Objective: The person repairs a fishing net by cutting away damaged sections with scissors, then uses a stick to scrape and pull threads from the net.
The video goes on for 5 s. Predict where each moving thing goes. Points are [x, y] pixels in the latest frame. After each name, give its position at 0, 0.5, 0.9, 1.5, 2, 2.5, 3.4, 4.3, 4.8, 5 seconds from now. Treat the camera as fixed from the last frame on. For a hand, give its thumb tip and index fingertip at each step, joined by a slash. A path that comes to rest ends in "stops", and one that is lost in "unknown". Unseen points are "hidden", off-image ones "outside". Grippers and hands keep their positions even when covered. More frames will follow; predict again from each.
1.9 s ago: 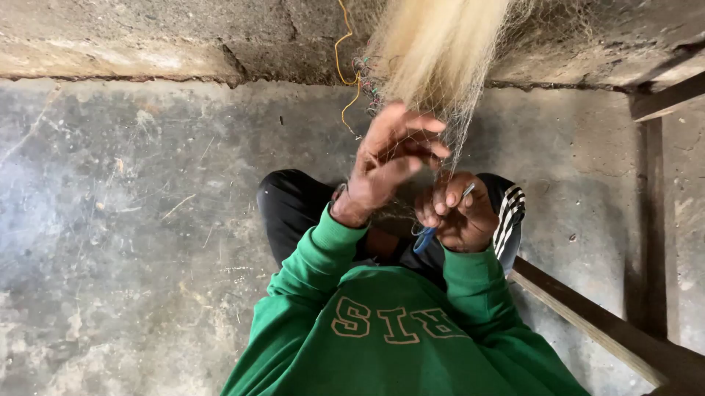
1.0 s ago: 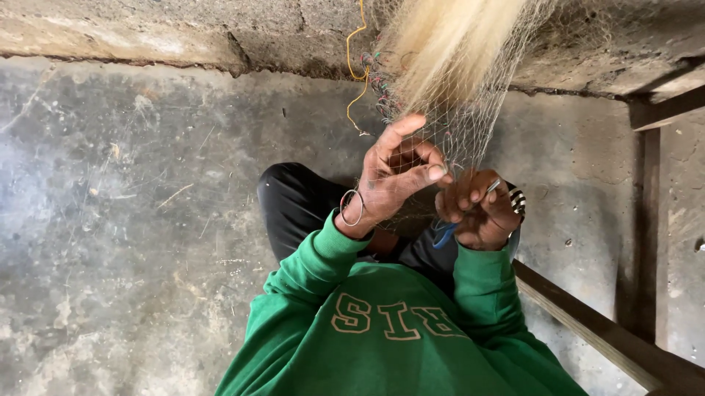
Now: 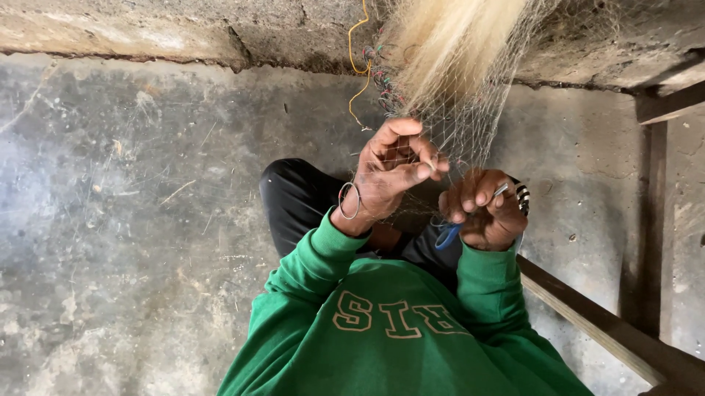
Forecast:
blue-handled scissors: [460, 223] [459, 223] [457, 220] [455, 218] [460, 218] [464, 217] [460, 215] [431, 225] [403, 215] [393, 212]
left hand: [428, 172]/[419, 128] [421, 165]/[414, 132] [420, 160]/[409, 132] [405, 166]/[421, 138] [388, 145]/[428, 142] [400, 149]/[426, 148] [408, 173]/[426, 151] [389, 158]/[414, 147] [371, 151]/[398, 140] [363, 149]/[396, 140]
right hand: [497, 198]/[481, 203] [490, 198]/[477, 204] [486, 196]/[472, 202] [484, 194]/[471, 201] [491, 192]/[476, 199] [494, 190]/[481, 196] [489, 187]/[477, 193] [438, 221]/[428, 219] [371, 202]/[381, 202] [385, 203]/[392, 200]

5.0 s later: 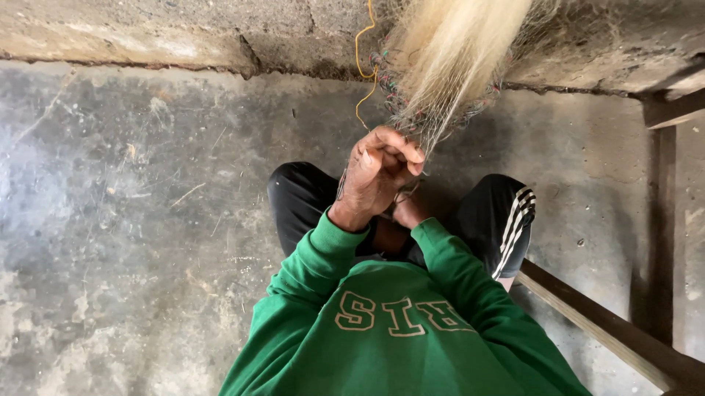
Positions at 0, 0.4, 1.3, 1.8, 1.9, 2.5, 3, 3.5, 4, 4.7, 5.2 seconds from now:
pale nylon fishing net: [449, 61] [451, 63] [435, 91] [423, 114] [427, 112] [432, 109] [433, 73] [449, 57] [451, 57] [453, 56] [444, 60]
yellow netting needle stick: hidden hidden hidden hidden hidden [375, 252] [386, 247] [404, 238] [439, 221] [448, 168] [471, 150]
left hand: [367, 153]/[400, 144] [357, 144]/[394, 140] [350, 135]/[396, 141] [333, 136]/[378, 140] [333, 137]/[381, 147] [341, 128]/[391, 141] [360, 142]/[414, 141] [352, 134]/[397, 135] [357, 144]/[395, 138] [375, 159]/[409, 143] [382, 165]/[413, 146]
right hand: [391, 208]/[397, 205] [407, 210]/[410, 208] [411, 210]/[410, 207] [415, 228]/[417, 221] [410, 216]/[415, 211] [401, 230]/[408, 227] [381, 234]/[383, 237] [411, 270]/[414, 268] [444, 223]/[431, 210] [449, 170]/[436, 140] [485, 125]/[462, 116]

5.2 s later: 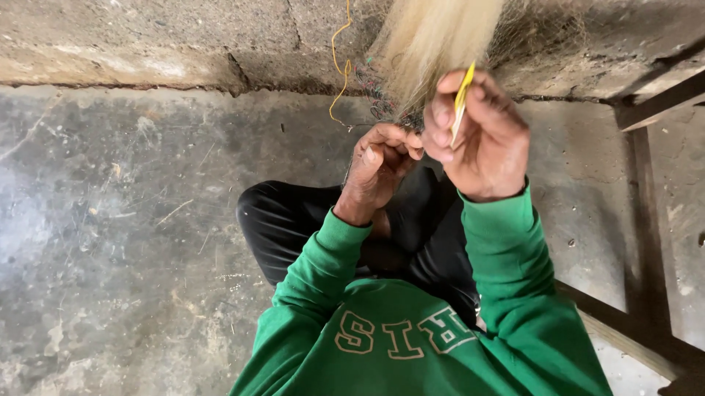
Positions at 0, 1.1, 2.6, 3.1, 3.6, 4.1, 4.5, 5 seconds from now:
pale nylon fishing net: [427, 49] [436, 67] [430, 58] [435, 71] [447, 54] [406, 67] [431, 71] [430, 71]
yellow netting needle stick: [462, 102] [408, 237] [424, 121] [325, 211] [353, 74] [439, 79] [417, 165] [411, 168]
left hand: [373, 154]/[402, 137] [367, 149]/[403, 135] [399, 185]/[414, 124] [358, 149]/[408, 139] [412, 169]/[429, 163] [393, 152]/[406, 159] [386, 148]/[397, 157] [403, 182]/[416, 155]
right hand: [472, 99]/[449, 90] [401, 242]/[417, 241] [431, 106]/[429, 99] [326, 221]/[316, 222] [350, 75]/[340, 86] [448, 70]/[440, 100] [418, 164]/[419, 171] [417, 168]/[430, 177]

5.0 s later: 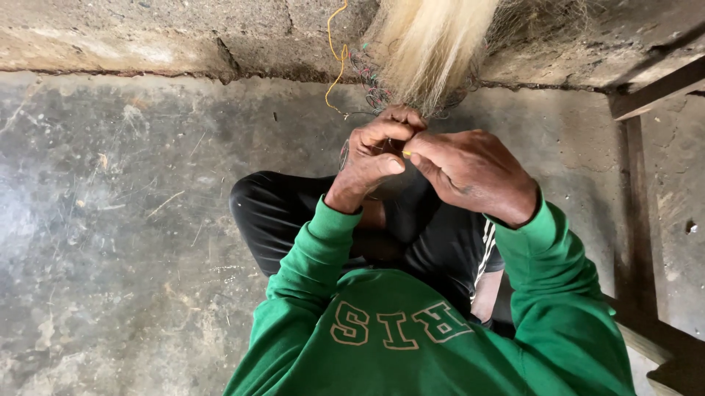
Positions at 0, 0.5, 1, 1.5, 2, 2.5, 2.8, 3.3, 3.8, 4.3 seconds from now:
yellow netting needle stick: [409, 154] [440, 155] [475, 156] [449, 165] [474, 150] [503, 149] [459, 164] [508, 149] [571, 146] [584, 173]
left hand: [400, 169]/[412, 142] [382, 134]/[394, 139] [373, 128]/[384, 131] [380, 128]/[390, 133] [383, 131]/[392, 139] [395, 128]/[397, 141] [389, 127]/[387, 140] [402, 129]/[396, 147] [405, 132]/[407, 145] [399, 141]/[403, 152]
right hand: [414, 154]/[427, 165] [439, 163]/[424, 148] [473, 173]/[461, 141] [444, 177]/[433, 145] [471, 151]/[465, 166] [498, 152]/[496, 132] [460, 162]/[459, 164] [506, 151]/[495, 148] [617, 153]/[582, 135] [599, 176]/[571, 167]

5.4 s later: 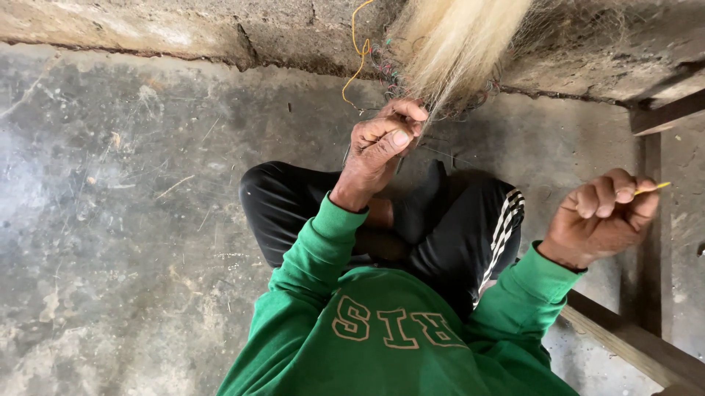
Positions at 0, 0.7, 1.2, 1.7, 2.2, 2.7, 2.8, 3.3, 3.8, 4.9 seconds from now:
pale nylon fishing net: [454, 53] [470, 55] [464, 58] [464, 62] [464, 62] [462, 61] [462, 60] [464, 51] [465, 42] [473, 46]
yellow netting needle stick: [645, 190] [627, 164] [594, 144] [484, 169] [496, 187] [529, 185] [540, 192] [647, 202] [485, 176] outside
left hand: [406, 138]/[413, 145] [402, 132]/[405, 139] [412, 137]/[409, 149] [407, 128]/[403, 139] [403, 120]/[401, 134] [404, 121]/[402, 134] [407, 121]/[403, 134] [427, 131]/[426, 146] [406, 134]/[412, 146] [435, 140]/[424, 124]
right hand: [651, 197]/[647, 190] [655, 170]/[659, 156] [602, 138]/[600, 134] [485, 171]/[481, 165] [495, 186]/[492, 202] [526, 187]/[513, 198] [539, 195]/[517, 201] [655, 212]/[635, 192] [462, 181]/[460, 173] [690, 144]/[678, 137]

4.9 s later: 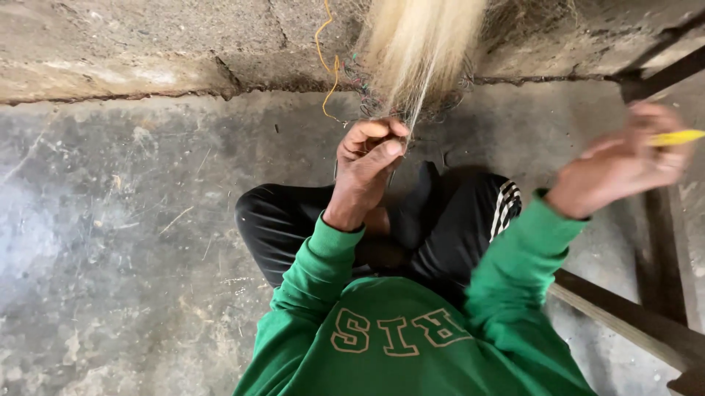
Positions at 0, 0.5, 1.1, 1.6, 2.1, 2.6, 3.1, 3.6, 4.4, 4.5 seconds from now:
pale nylon fishing net: [419, 55] [412, 40] [412, 47] [411, 50] [407, 48] [405, 48] stops
yellow netting needle stick: [672, 139] [498, 157] [672, 165] [452, 162] [442, 157] [459, 159] [558, 166] [587, 168] [599, 161] [601, 162]
left hand: [399, 149]/[384, 136] [407, 148]/[390, 134] [408, 151]/[393, 129] [414, 150]/[397, 128] [410, 148]/[390, 128] [401, 137]/[381, 131] [392, 135]/[367, 136] stops
right hand: [652, 121]/[639, 116] [459, 137]/[463, 142] [674, 128]/[659, 132] [419, 139]/[421, 143] [421, 138]/[416, 144] [430, 139]/[427, 150] [517, 147]/[526, 146] [546, 147]/[553, 146] [564, 141]/[563, 151] [566, 140]/[564, 154]

